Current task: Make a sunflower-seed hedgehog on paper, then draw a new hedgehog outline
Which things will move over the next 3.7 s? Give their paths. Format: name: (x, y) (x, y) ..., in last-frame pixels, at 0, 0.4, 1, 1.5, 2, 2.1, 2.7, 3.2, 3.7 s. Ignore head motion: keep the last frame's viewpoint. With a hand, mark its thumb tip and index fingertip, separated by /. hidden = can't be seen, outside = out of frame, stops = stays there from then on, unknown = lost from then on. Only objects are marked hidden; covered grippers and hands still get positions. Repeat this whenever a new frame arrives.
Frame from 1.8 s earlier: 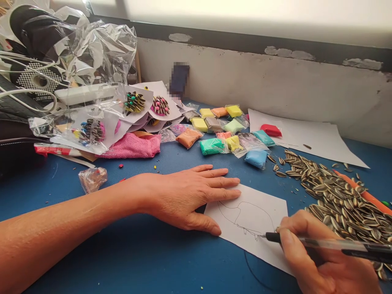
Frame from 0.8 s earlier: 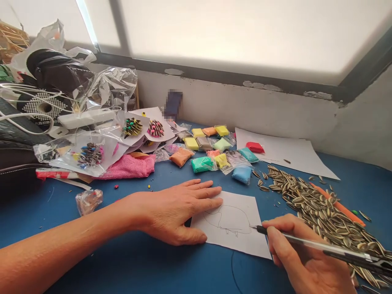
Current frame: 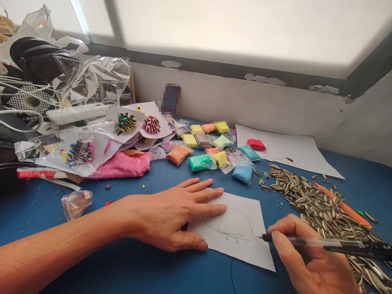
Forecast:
right hand: (277, 229)/(274, 245) (272, 226)/(271, 241) (272, 227)/(273, 245) (269, 225)/(273, 238) (275, 231)/(275, 248) (273, 230)/(274, 248) (277, 230)/(276, 252) (274, 230)/(274, 249) (271, 227)/(274, 238)

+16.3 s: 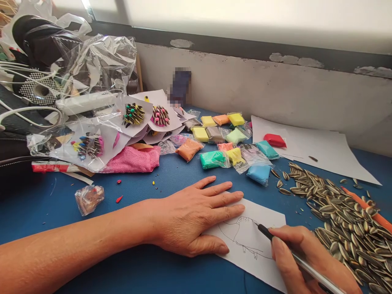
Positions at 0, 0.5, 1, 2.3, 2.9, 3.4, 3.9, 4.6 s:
black and clear pen: hidden hidden (357, 276) (355, 285) (335, 278) (329, 275) (331, 278) (331, 275)
left hand: (229, 257)/(246, 208) (230, 257)/(246, 207) (230, 259)/(246, 207) (235, 262)/(250, 215) (233, 259)/(249, 217) (233, 259)/(248, 217) (233, 259)/(247, 216) (232, 256)/(247, 215)

